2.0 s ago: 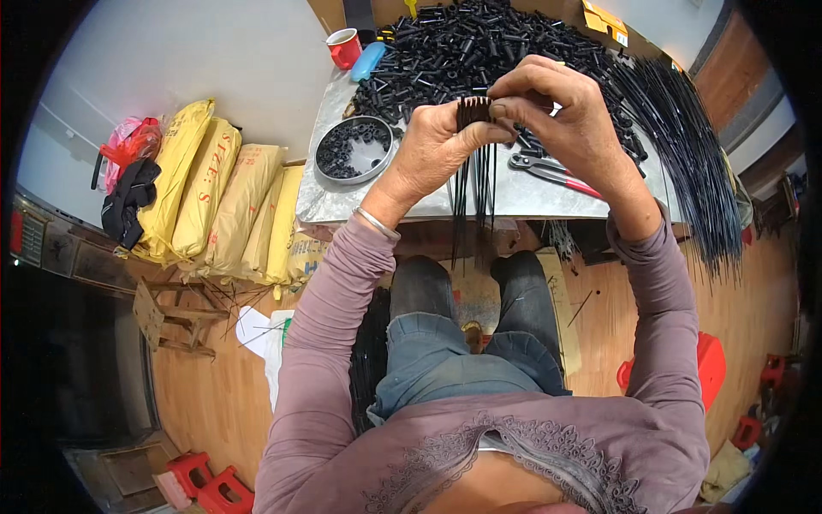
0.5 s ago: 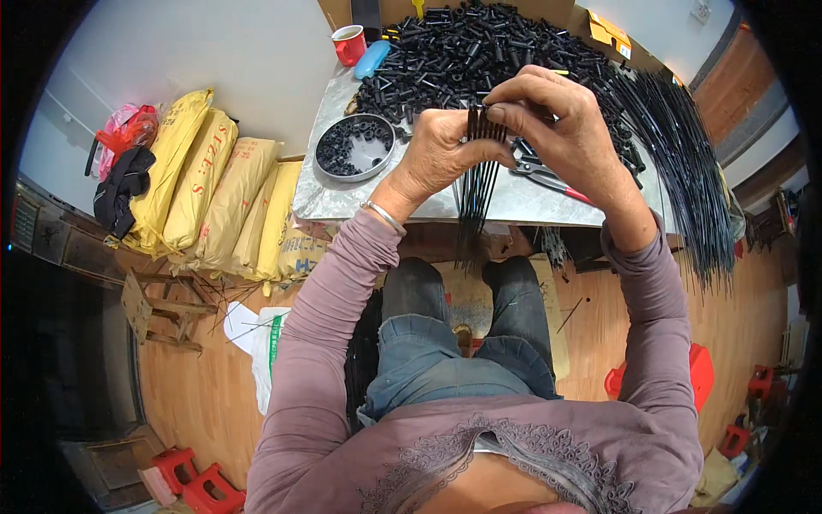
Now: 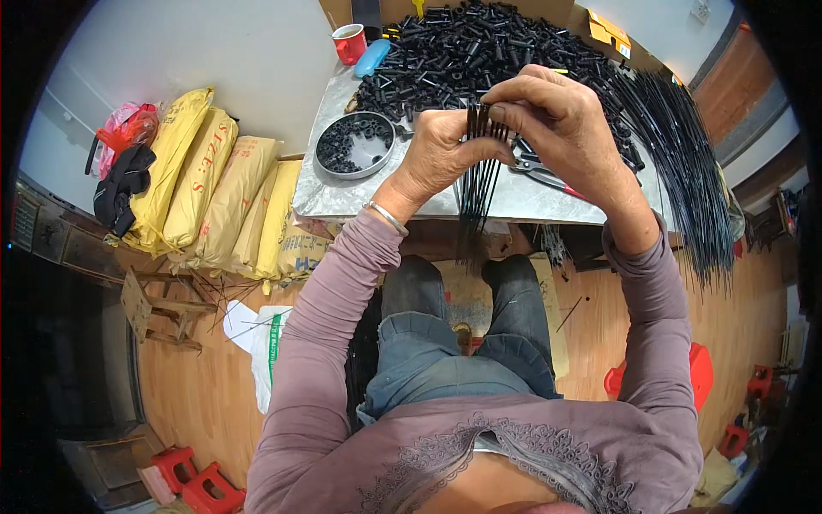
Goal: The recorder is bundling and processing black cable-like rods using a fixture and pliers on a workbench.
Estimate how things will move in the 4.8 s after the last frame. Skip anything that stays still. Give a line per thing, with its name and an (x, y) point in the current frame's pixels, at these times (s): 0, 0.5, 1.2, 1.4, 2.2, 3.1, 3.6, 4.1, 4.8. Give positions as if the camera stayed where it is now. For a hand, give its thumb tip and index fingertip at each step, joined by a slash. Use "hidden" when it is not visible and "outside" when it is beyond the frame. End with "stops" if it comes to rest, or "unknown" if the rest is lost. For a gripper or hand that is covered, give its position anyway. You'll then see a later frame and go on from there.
bundle of black ribs with thick tips: (480, 167) (483, 177) (479, 176) (479, 175) (486, 176) (477, 184) (495, 188) (506, 176) (484, 181)
left hand: (510, 151)/(507, 141) (515, 160)/(509, 146) (512, 155)/(515, 151) (510, 156)/(514, 151) (515, 158)/(517, 152) (487, 217)/(491, 202) (500, 220)/(504, 208) (492, 227)/(493, 213) (459, 194)/(460, 154)
right hand: (503, 111)/(498, 98) (506, 116)/(502, 101) (498, 117)/(492, 105) (496, 114)/(488, 101) (489, 120)/(483, 101) (495, 99)/(491, 79) (455, 128)/(448, 152) (504, 111)/(503, 97) (472, 173)/(461, 170)

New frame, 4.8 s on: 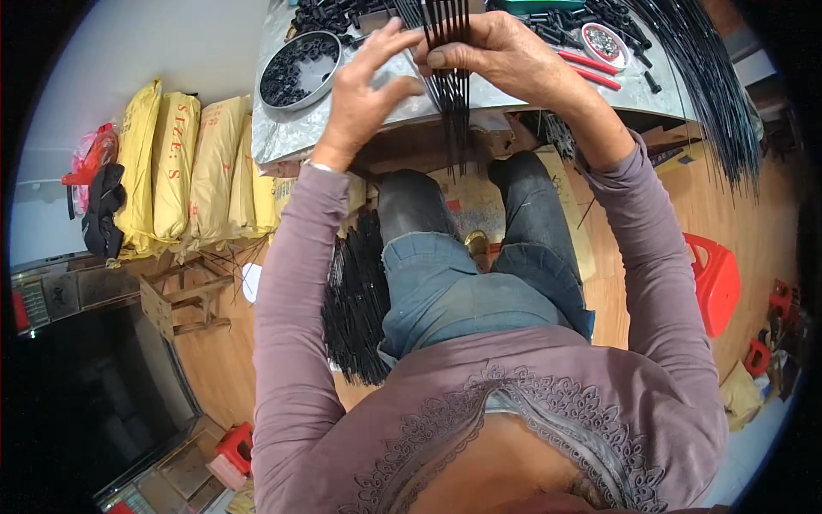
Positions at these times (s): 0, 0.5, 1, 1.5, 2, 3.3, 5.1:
bundle of black ribs with thick tips: (450, 64) (451, 68) (455, 59) (458, 48) (454, 53) (447, 67) (449, 66)
left hand: (428, 88)/(417, 43) (438, 104)/(437, 89) (446, 96)/(444, 87) (449, 71)/(452, 60) (447, 41)/(455, 28) (429, 37)/(432, 26) unknown
right hand: (431, 56)/(417, 57) (430, 59)/(411, 38) (433, 48)/(416, 32) outside outside outside outside

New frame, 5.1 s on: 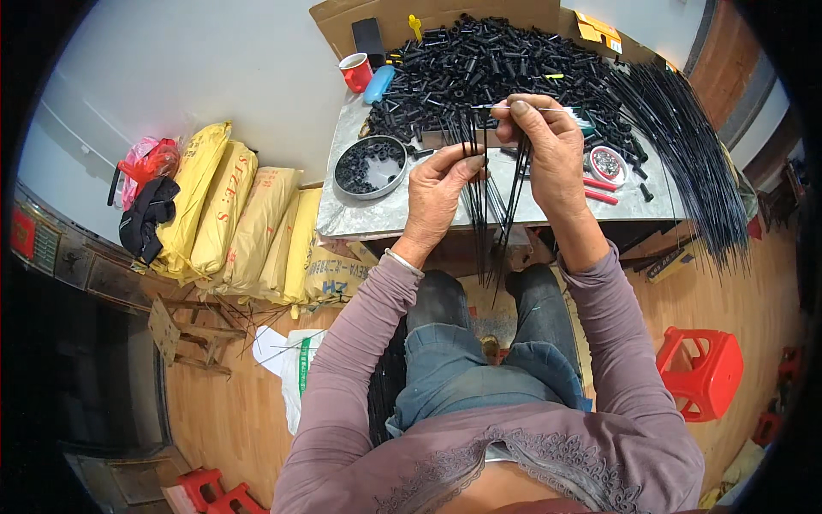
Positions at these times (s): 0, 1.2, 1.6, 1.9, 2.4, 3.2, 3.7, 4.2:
right hand: (518, 104)/(508, 99) (520, 106)/(508, 100) (514, 108)/(503, 103) (514, 109)/(503, 104) (500, 109)/(486, 103) (494, 106)/(475, 105) (563, 90)/(537, 77) (537, 105)/(538, 98)

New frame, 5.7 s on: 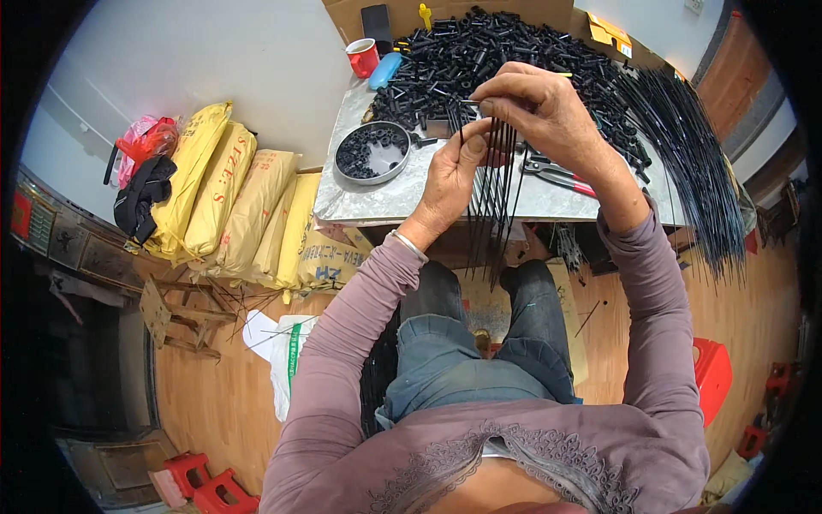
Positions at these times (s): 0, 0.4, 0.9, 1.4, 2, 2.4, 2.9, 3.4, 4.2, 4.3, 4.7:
bundle of black ribs with thick tips: (492, 177) (493, 178) (489, 175) (489, 163) (500, 140) (538, 179) (522, 180) (508, 161) (536, 197) (528, 193) (530, 193)
bundle of thin black rods: (459, 128) (459, 128) (459, 128) (459, 128) (459, 128) (474, 157) (459, 153) (466, 125) (452, 137) stops
thin silver wire: (480, 104) (481, 106) (462, 111) (461, 94) (491, 45) (513, 91) (532, 141) (500, 71) (537, 121) (541, 128) (547, 133)
left hand: (477, 137)/(494, 122) (482, 140)/(498, 126) (514, 171)/(515, 165) (512, 198)/(515, 197) (511, 178)/(518, 185) (525, 209)/(524, 204) (511, 223)/(508, 191) (510, 226)/(491, 164) (513, 247)/(509, 189) (514, 242)/(509, 185) unknown
right hand: (491, 105)/(484, 96) (489, 105)/(481, 100) (471, 110)/(471, 102) (466, 98)/(471, 92) (501, 131)/(477, 155) (480, 108)/(480, 101) (467, 143)/(463, 136) (482, 102)/(483, 98) (474, 113)/(481, 111) (476, 105)/(484, 106) (501, 102)/(501, 99)

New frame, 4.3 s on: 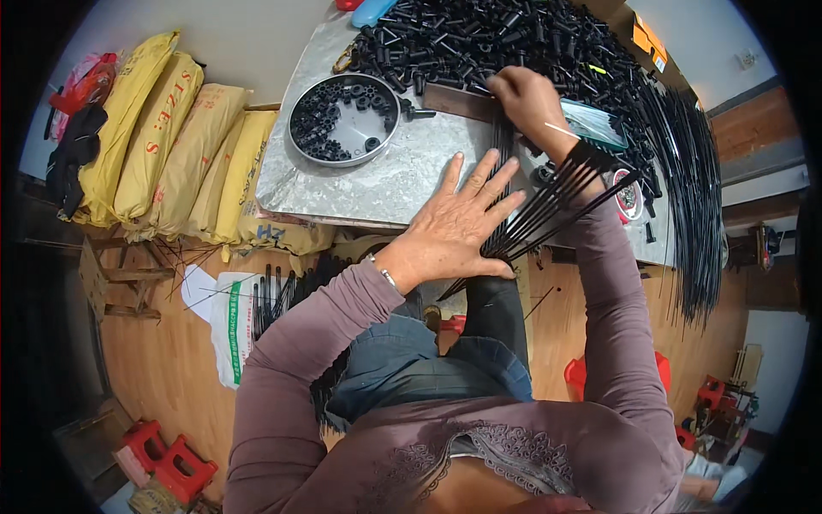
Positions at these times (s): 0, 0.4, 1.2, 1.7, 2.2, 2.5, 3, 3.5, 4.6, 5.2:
bundle of black ribs with thick tips: (539, 212) (542, 212) (547, 213) (518, 175) (515, 233) (484, 167) (480, 176) (496, 213) hidden (553, 227)
bundle of thin black rods: (502, 149) (504, 146) (507, 138) (536, 155) (530, 153) (546, 154) (571, 149) (537, 130) hidden (500, 126)
thin silver wire: (578, 139) (584, 147) (594, 163) (529, 83) (521, 93) (516, 99) (507, 110) (534, 176) hidden (587, 180)
thin silver wire: hidden hidden hidden hidden hidden hidden (579, 120) hidden (515, 101) (517, 99)
right hand: (495, 77)/(502, 80) (528, 83)/(528, 78) (511, 83)/(511, 73) (481, 116)/(479, 109) (593, 127)/(595, 117) (589, 123)/(595, 122) (595, 117)/(595, 114) (555, 95)/(552, 89) (521, 102)/(519, 98) (526, 103)/(522, 96)

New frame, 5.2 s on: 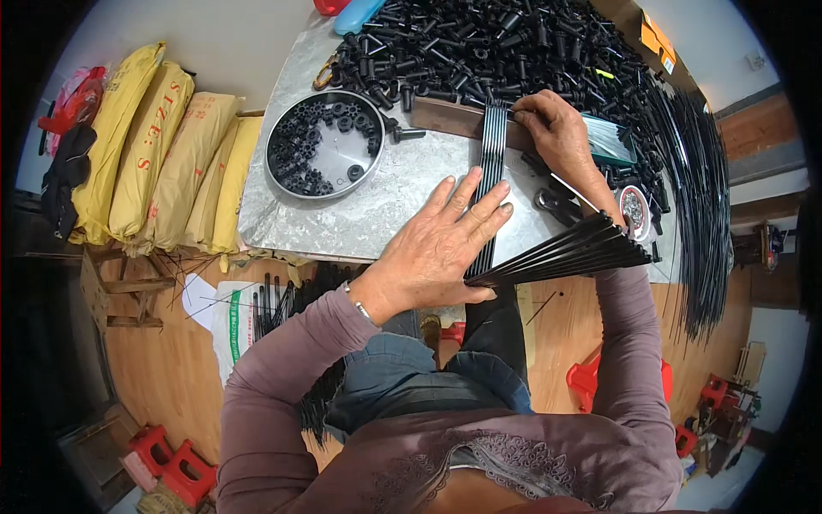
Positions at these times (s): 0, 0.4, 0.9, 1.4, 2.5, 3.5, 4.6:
bundle of black ribs with thick tips: (552, 257) (550, 256) (551, 256) (548, 250) hidden (546, 239) hidden
thin silver wire: (591, 206) (591, 204) (594, 204) (594, 195) hidden (580, 166) hidden

